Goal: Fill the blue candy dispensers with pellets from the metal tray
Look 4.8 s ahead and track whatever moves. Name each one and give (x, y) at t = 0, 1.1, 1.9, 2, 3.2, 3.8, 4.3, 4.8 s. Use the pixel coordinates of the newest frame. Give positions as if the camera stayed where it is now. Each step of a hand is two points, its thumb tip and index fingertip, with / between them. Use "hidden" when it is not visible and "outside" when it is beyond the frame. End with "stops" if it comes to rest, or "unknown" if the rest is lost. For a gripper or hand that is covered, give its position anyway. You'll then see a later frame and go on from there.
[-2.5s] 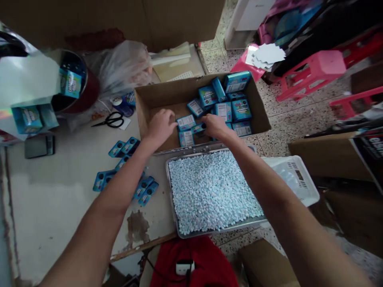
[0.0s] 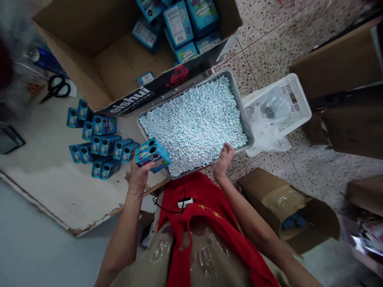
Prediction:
blue candy dispenser: (147, 149) (174, 123) (184, 128) (185, 126) (171, 126) (184, 125) (181, 125) (168, 135)
blue candy dispenser: (153, 159) (178, 134) (185, 137) (186, 137) (171, 136) (184, 135) (183, 136) (170, 145)
left hand: (156, 161)/(149, 152) (176, 141)/(173, 120) (188, 144)/(186, 124) (189, 144)/(187, 122) (170, 142)/(170, 122) (189, 143)/(186, 121) (184, 143)/(177, 121) (171, 151)/(168, 130)
right hand: (225, 149)/(224, 142) (214, 121)/(201, 118) (232, 117)/(213, 125) (232, 118)/(212, 127) (204, 118)/(199, 120) (234, 109)/(215, 114) (230, 115)/(208, 120) (194, 119)/(198, 120)

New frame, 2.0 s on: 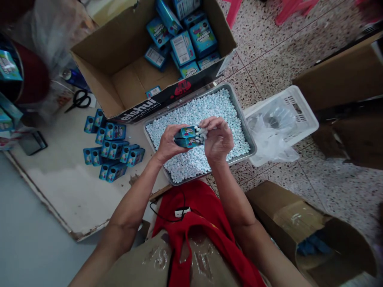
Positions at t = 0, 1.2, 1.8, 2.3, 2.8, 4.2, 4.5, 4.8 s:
blue candy dispenser: (187, 132) (174, 132) (186, 131) (183, 131) (171, 140) (179, 130) (177, 133) (181, 132)
blue candy dispenser: (188, 142) (174, 142) (186, 140) (185, 141) (172, 149) (182, 140) stops
left hand: (190, 149)/(188, 129) (173, 147)/(174, 129) (191, 148)/(188, 127) (186, 148)/(180, 128) (174, 155)/(171, 135) (185, 144)/(178, 127) (180, 148)/(177, 130) (180, 145)/(182, 129)
right hand: (226, 123)/(210, 131) (206, 125)/(201, 127) (229, 115)/(212, 120) (227, 122)/(207, 126) (197, 126)/(201, 128) (197, 123)/(201, 117) (197, 124)/(199, 132) (218, 118)/(209, 126)

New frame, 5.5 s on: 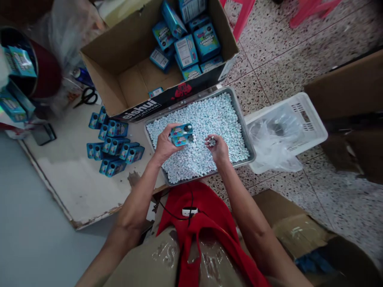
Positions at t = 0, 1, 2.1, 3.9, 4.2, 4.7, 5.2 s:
blue candy dispenser: (181, 130) (189, 130) (189, 132) (79, 169) stops
blue candy dispenser: (183, 140) (192, 139) (193, 141) (88, 167) stops
blue candy dispenser: (156, 92) (156, 92) (156, 92) (154, 100) (142, 84) (149, 106) (162, 130)
blue candy dispenser: (207, 41) (207, 41) (207, 41) hidden (181, 93) (182, 121) (192, 142)
left hand: (186, 145)/(181, 128) (189, 145)/(186, 128) (188, 148)/(185, 132) (155, 108)/(152, 95) (148, 92)/(139, 78) (138, 99)/(140, 100) (158, 127)/(156, 129)
right hand: (213, 137)/(211, 137) (198, 139)/(195, 132) (229, 122)/(220, 138) unknown

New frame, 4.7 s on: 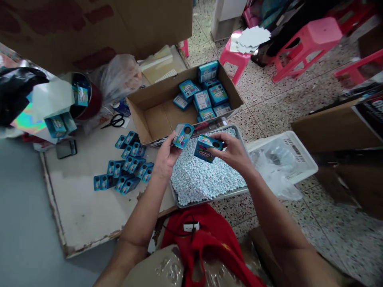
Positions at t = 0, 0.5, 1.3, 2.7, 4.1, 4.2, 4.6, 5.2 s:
blue candy dispenser: (183, 136) (189, 154) (205, 170) (197, 151) (202, 156) (201, 155) (200, 155) (189, 154)
blue candy dispenser: (208, 148) (214, 167) (210, 181) (195, 158) (203, 163) (203, 163) (201, 163) (190, 162)
left hand: (175, 130)/(175, 130) (184, 151)/(181, 151) unknown
right hand: (205, 148)/(207, 141) (213, 170)/(207, 162) (206, 180)/(205, 162) (201, 152)/(195, 151) (233, 144)/(223, 147) (232, 144)/(222, 147) (227, 145)/(216, 153) (235, 162)/(231, 161)

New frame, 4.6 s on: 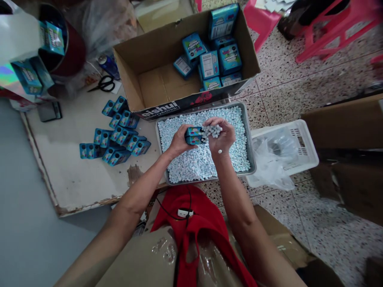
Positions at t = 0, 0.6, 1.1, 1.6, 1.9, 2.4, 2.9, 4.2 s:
blue candy dispenser: (194, 131) (181, 127) (186, 127) (190, 131) (194, 127) (200, 129) (192, 124) (191, 125)
blue candy dispenser: (194, 140) (181, 137) (189, 137) (188, 141) (192, 138) (198, 139) (191, 135) (190, 136)
left hand: (197, 147)/(194, 129) (188, 145)/(180, 127) (193, 144)/(183, 130) (186, 143)/(188, 129) (193, 147)/(193, 129) (198, 147)/(196, 129) (194, 146)/(189, 126) (194, 147)/(192, 127)
right hand: (227, 119)/(212, 128) (232, 144)/(228, 143) (209, 140)/(215, 139) (224, 127)/(214, 132) (234, 124)/(222, 128) (241, 123)/(224, 127) (234, 134)/(216, 136) (229, 133)/(211, 135)

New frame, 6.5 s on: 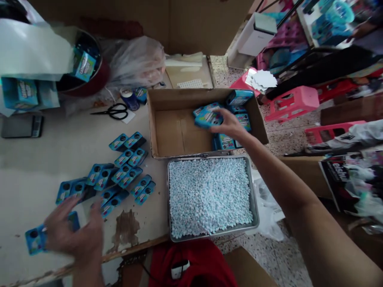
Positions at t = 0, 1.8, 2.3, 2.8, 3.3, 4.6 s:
blue candy dispenser: (207, 119) (209, 132) (212, 214) (220, 207) (226, 201) (243, 203)
blue candy dispenser: (205, 109) (189, 136) (196, 197) (204, 191) (210, 186) (229, 186)
right hand: (207, 130)/(209, 113) (190, 154)/(201, 128) (227, 212)/(218, 191) (213, 174)/(205, 165) (223, 176)/(220, 178) (270, 201)/(257, 205)

